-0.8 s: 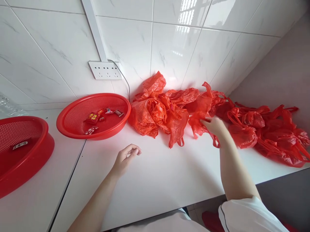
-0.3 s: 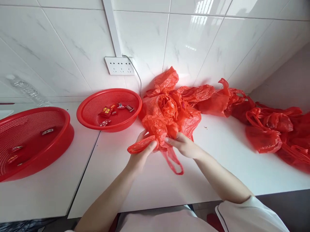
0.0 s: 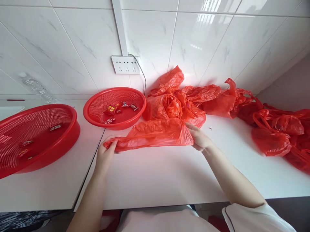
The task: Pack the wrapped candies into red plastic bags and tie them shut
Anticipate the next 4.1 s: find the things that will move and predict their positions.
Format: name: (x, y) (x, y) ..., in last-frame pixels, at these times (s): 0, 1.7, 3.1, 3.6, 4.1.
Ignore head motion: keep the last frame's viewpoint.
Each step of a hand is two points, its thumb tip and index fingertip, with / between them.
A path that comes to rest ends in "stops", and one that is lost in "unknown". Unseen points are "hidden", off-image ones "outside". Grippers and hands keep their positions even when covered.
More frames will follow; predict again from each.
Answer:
red plastic colander basket: (115, 108) (115, 108) (131, 99) (142, 107) (156, 84)
red plastic bag: (153, 134) hidden (143, 148) (146, 149) (144, 146)
batch of wrapped candies: (116, 111) (116, 111) (131, 102) (151, 126) (149, 145)
left hand: (120, 138)/(121, 137) (133, 143)/(135, 134) (121, 140)/(115, 147) (121, 139)/(117, 144) (111, 132)/(119, 135)

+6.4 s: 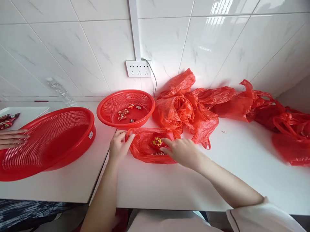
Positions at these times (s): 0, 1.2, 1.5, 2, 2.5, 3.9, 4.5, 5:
red plastic bag: (153, 146) (163, 136) (162, 134) (168, 137) (165, 141) (166, 145) (167, 146) (294, 119)
left hand: (131, 134)/(130, 136) (166, 116)/(165, 125) (160, 114)/(167, 117) (162, 123)/(167, 124) (147, 123)/(150, 118) (157, 144)/(157, 147) (158, 143)/(159, 145) (155, 141)/(160, 137)
right hand: (164, 148)/(169, 150) (168, 122)/(169, 120) (175, 127)/(178, 127) (165, 120)/(156, 114) (181, 122)/(177, 124) (168, 145)/(164, 144) (167, 159)/(161, 139) (295, 118)/(290, 116)

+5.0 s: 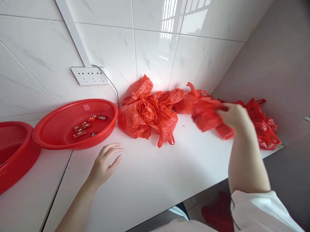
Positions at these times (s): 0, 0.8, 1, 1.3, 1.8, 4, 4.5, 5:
red plastic bag: (207, 114) (236, 116) (236, 116) (236, 116) (236, 116) hidden hidden hidden
red plastic bag: (167, 126) (164, 126) (157, 134) (125, 148) (126, 157) (126, 162) (116, 166) (100, 172)
left hand: (119, 156)/(124, 151) (124, 161)/(129, 160) (124, 157)/(127, 153) (122, 156)/(128, 150) (96, 152)/(108, 152) (103, 171)/(112, 155) (104, 168)/(108, 158) (87, 146)/(88, 148)
right hand: (217, 111)/(215, 109) (166, 131)/(164, 131) (160, 127)/(165, 133) (146, 132)/(150, 141) (159, 139)/(159, 140) (138, 160)/(139, 154) (136, 165)/(129, 160) (114, 172)/(112, 167)

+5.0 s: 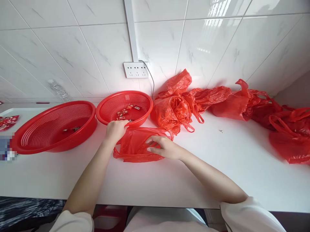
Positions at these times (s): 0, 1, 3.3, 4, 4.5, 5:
red plastic colander basket: (124, 110) (148, 82) (13, 182) (58, 136) stops
red plastic bag: (141, 146) (157, 148) (154, 140) (158, 137) (146, 128) (157, 135)
batch of wrapped candies: (126, 113) (154, 118) (151, 143) hidden hidden hidden
left hand: (127, 125)/(128, 126) (137, 143)/(134, 150) (138, 140)/(135, 125) (126, 138)/(128, 139) (117, 102)/(121, 100) (161, 112)/(161, 119)
right hand: (148, 150)/(146, 145) (176, 116)/(174, 114) (77, 168)/(66, 164) (119, 149)/(114, 147) (188, 99)/(186, 101) (169, 118)/(162, 111)

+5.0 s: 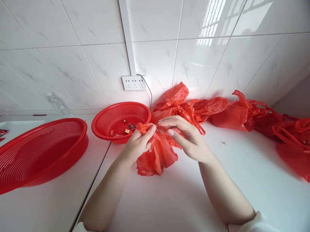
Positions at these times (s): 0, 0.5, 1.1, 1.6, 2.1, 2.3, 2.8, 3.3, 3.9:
red plastic bag: (155, 153) (153, 159) (158, 158) (163, 169) (169, 160) (170, 165) (194, 174) outside outside
left hand: (158, 126)/(159, 134) (152, 126)/(162, 129) (159, 137)/(159, 143) (153, 136)/(160, 122) (143, 153)/(147, 144) (157, 169)/(157, 146) (162, 170)/(167, 157) (157, 165)/(160, 167) (156, 165)/(159, 168)
right hand: (167, 134)/(159, 127) (173, 140)/(173, 142) (160, 131)/(153, 124) (165, 139)/(160, 130) (192, 134)/(189, 133) (174, 156)/(171, 140) (199, 160)/(194, 161) outside (212, 114)/(209, 111)

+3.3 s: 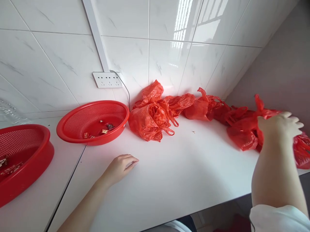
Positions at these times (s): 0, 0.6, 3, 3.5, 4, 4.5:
red plastic bag: (264, 117) (237, 124) stops
red plastic bag: (181, 103) (182, 103) (133, 158) (133, 162) (129, 164) (120, 167)
left hand: (136, 162)/(139, 164) (135, 162)/(138, 165) (130, 160)/(127, 163) (110, 173)/(128, 164) (115, 163)/(122, 160) (99, 146)/(103, 145)
right hand: (257, 113)/(257, 107) (183, 110)/(181, 108) (154, 149)/(153, 151) (147, 164)/(137, 150) (147, 164)/(142, 156) (124, 160)/(121, 154)

